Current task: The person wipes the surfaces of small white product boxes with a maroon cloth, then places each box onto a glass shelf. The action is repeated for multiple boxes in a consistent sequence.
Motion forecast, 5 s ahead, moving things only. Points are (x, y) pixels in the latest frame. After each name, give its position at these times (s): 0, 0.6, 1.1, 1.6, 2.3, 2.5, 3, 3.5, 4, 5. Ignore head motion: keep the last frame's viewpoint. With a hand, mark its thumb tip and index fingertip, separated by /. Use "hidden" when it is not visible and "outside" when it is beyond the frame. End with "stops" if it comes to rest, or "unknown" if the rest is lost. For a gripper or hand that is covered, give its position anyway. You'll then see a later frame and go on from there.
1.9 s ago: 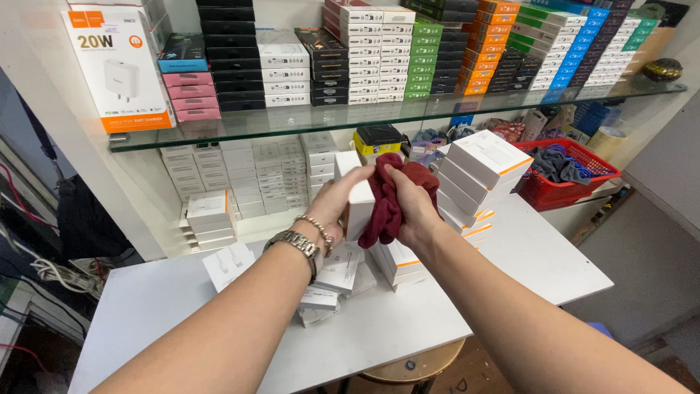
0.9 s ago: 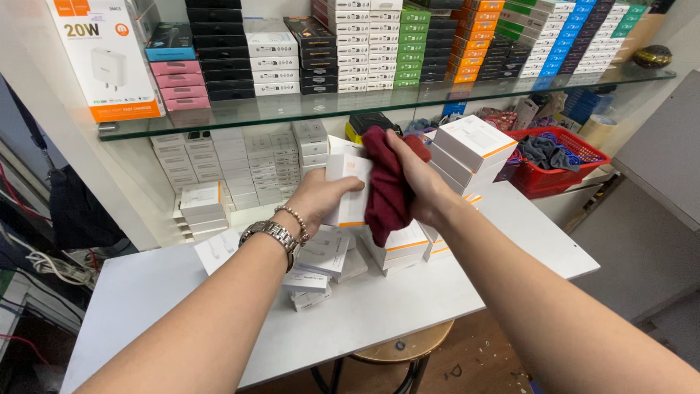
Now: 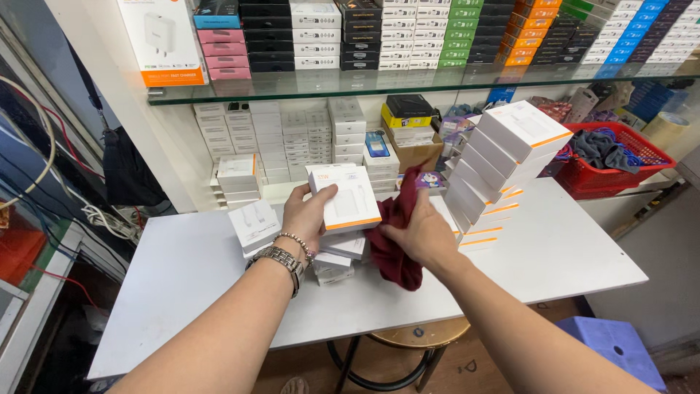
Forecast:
maroon cloth: (397, 235) (390, 265) (390, 265) (390, 265) (390, 265) (390, 265) (390, 265) (382, 259) (389, 256) (506, 215)
white box with orange stripe: (345, 197) (322, 174) (270, 147) (246, 167) (238, 160) stops
white box with orange stripe: (525, 130) (525, 130) (525, 130) (525, 130) (525, 130) (525, 130) (525, 130) (525, 130) (525, 130) (488, 121)
left hand: (333, 189)/(322, 185) (313, 173)/(299, 176) (250, 150)/(254, 159) (231, 174)/(234, 181) (226, 170)/(230, 178) (227, 162)/(232, 170) (297, 140)/(301, 147) (360, 164)/(359, 170) (357, 175)/(358, 178) (487, 103)/(477, 110)
right hand: (385, 235)/(416, 207) (346, 175)/(350, 183) (284, 154)/(286, 161) (262, 170)/(262, 172) (250, 166)/(251, 169) (252, 157)/(258, 162) (308, 145)/(310, 149) (380, 204)/(384, 207) (407, 232)/(404, 219) (556, 169)/(519, 180)

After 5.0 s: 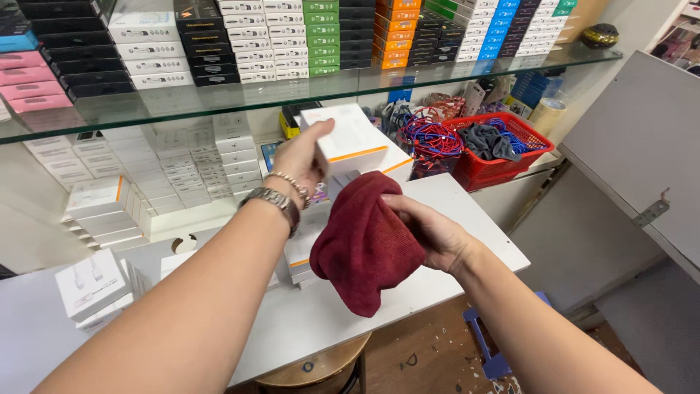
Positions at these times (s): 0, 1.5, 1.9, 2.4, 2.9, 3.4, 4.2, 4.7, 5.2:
maroon cloth: (363, 241) (279, 197) (291, 233) (302, 196) (288, 214) (264, 216) (284, 297) stops
white box with orange stripe: (345, 138) (207, 194) (257, 187) (236, 172) (223, 180) (203, 196) (220, 207) (207, 203) (132, 183)
left hand: (329, 122)/(329, 127) (182, 174)/(183, 175) (268, 174)/(237, 177) (210, 160)/(210, 172) (230, 148)/(260, 158) (157, 163)/(200, 164) (198, 196)/(199, 203) (176, 209)/(185, 214) (92, 192)/(102, 201)
right hand: (388, 195)/(366, 205) (257, 139)/(221, 162) (262, 164)/(231, 173) (274, 148)/(260, 159) (256, 163)/(248, 172) (240, 177)/(251, 164) (264, 226)/(268, 230) (228, 204)/(229, 204) (145, 190)/(147, 197)

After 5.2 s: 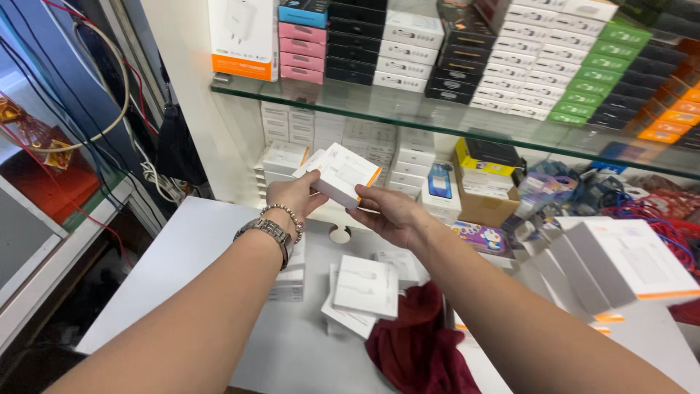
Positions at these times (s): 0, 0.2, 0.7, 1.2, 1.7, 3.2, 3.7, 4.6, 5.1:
maroon cloth: (418, 345) (418, 345) (418, 345) (418, 345) (418, 345) (418, 345) (404, 335) (521, 192) (492, 201)
white box with orange stripe: (346, 174) (313, 166) (292, 165) (292, 155) stops
white box with orange stripe: hidden hidden hidden hidden hidden (532, 287) (487, 254) (546, 273) (523, 275)
left hand: (317, 173)/(315, 180) (291, 167)/(290, 175) (277, 170)/(279, 178) (272, 156)/(270, 168) (296, 162)/(297, 166) (476, 258)/(457, 260) (413, 204)/(400, 195) (466, 218)/(449, 192) (453, 232)/(439, 204)
right hand: (360, 188)/(354, 192) (327, 179)/(326, 182) (305, 176)/(306, 177) (302, 167)/(309, 164) (317, 166)/(317, 162) (514, 282)/(526, 258) (429, 349)/(413, 304) (568, 182)/(551, 170) (515, 187)/(506, 182)

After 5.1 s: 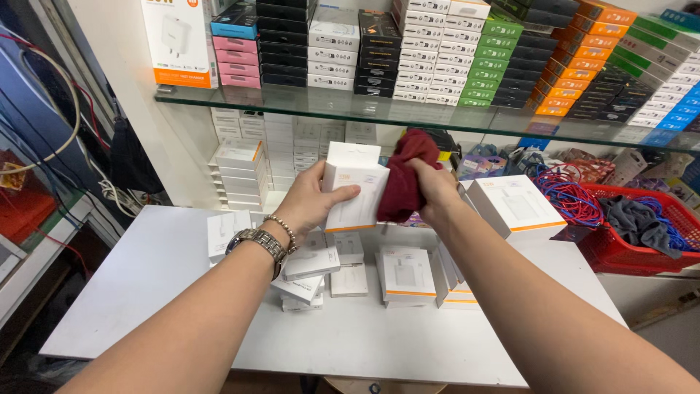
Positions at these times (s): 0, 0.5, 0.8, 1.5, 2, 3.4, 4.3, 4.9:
maroon cloth: (405, 175) (367, 184) (392, 190) (390, 224) (404, 211) (400, 270) (390, 283) (390, 283)
white box with orange stripe: (353, 190) (335, 209) (328, 174) (372, 165) (370, 200) (333, 200) (270, 165) (235, 162)
left hand: (355, 194)/(347, 176) (347, 202)/(342, 177) (314, 158)/(325, 153) (349, 144)/(353, 166) (387, 177)/(390, 182) (303, 180)/(320, 181) (242, 160)/(244, 168) (214, 166)/(222, 172)
right hand: (406, 155)/(406, 154) (359, 172)/(360, 155) (400, 165)/(393, 173) (405, 144)/(363, 165) (408, 161)/(399, 169) (374, 254)/(407, 226) (287, 171)/(285, 179) (250, 168)/(251, 170)

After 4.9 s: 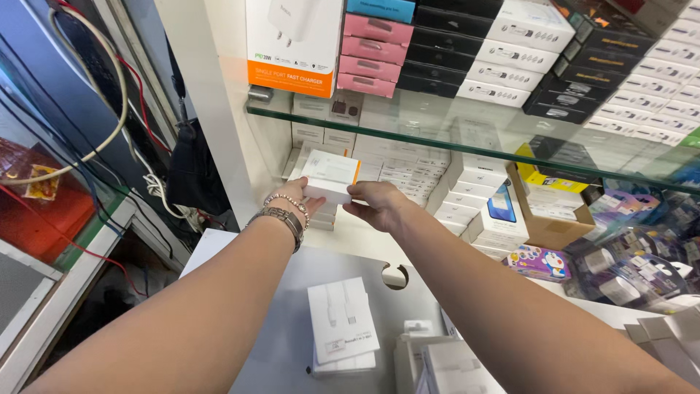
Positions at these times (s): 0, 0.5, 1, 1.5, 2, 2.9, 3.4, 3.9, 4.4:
maroon cloth: (544, 382) (544, 382) (544, 382) (544, 382) (548, 369) (616, 378) (625, 337) (617, 343) (640, 360)
white box with orange stripe: (329, 175) (322, 154) stops
white box with orange stripe: hidden hidden hidden hidden hidden (558, 384) (633, 362) (636, 354) (681, 371)
left hand: (302, 178)/(307, 183) (295, 161)/(295, 173) (310, 164)/(312, 174) (444, 189)/(440, 192) (560, 266)/(543, 263) (567, 341)/(551, 347) (677, 320)/(611, 315) (648, 389)/(637, 357) outside/(637, 297)
right hand: (350, 188)/(349, 187) (335, 174)/(343, 164) (343, 172)/(361, 165) (488, 228)/(493, 215) outside/(590, 361) outside outside/(698, 329) outside/(651, 338) outside/(693, 327)

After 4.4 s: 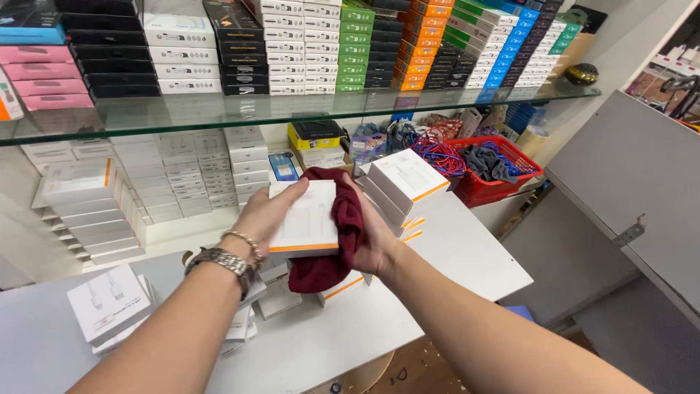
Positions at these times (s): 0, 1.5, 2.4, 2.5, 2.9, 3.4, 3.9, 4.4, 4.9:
maroon cloth: (337, 232) (301, 230) (327, 258) (322, 281) (320, 303) stops
white box with orange stripe: (303, 218) (256, 212) (287, 221) (288, 223) (273, 235) (221, 222) (89, 200) (73, 181) (63, 170)
left hand: (305, 185)/(298, 191) (276, 184)/(284, 192) (249, 194)/(266, 198) (258, 198)/(268, 201) (253, 216)/(240, 213) (182, 219)/(173, 230) (63, 209)/(61, 220) (54, 190)/(63, 204) (37, 176)/(55, 200)
right hand: (345, 175)/(306, 192) (284, 210)/(285, 215) (321, 255)/(349, 216) (325, 287)/(337, 237) (317, 212)/(307, 236) (249, 209)/(247, 213) (126, 210)/(128, 211) (101, 188)/(107, 188) (89, 179)/(108, 176)

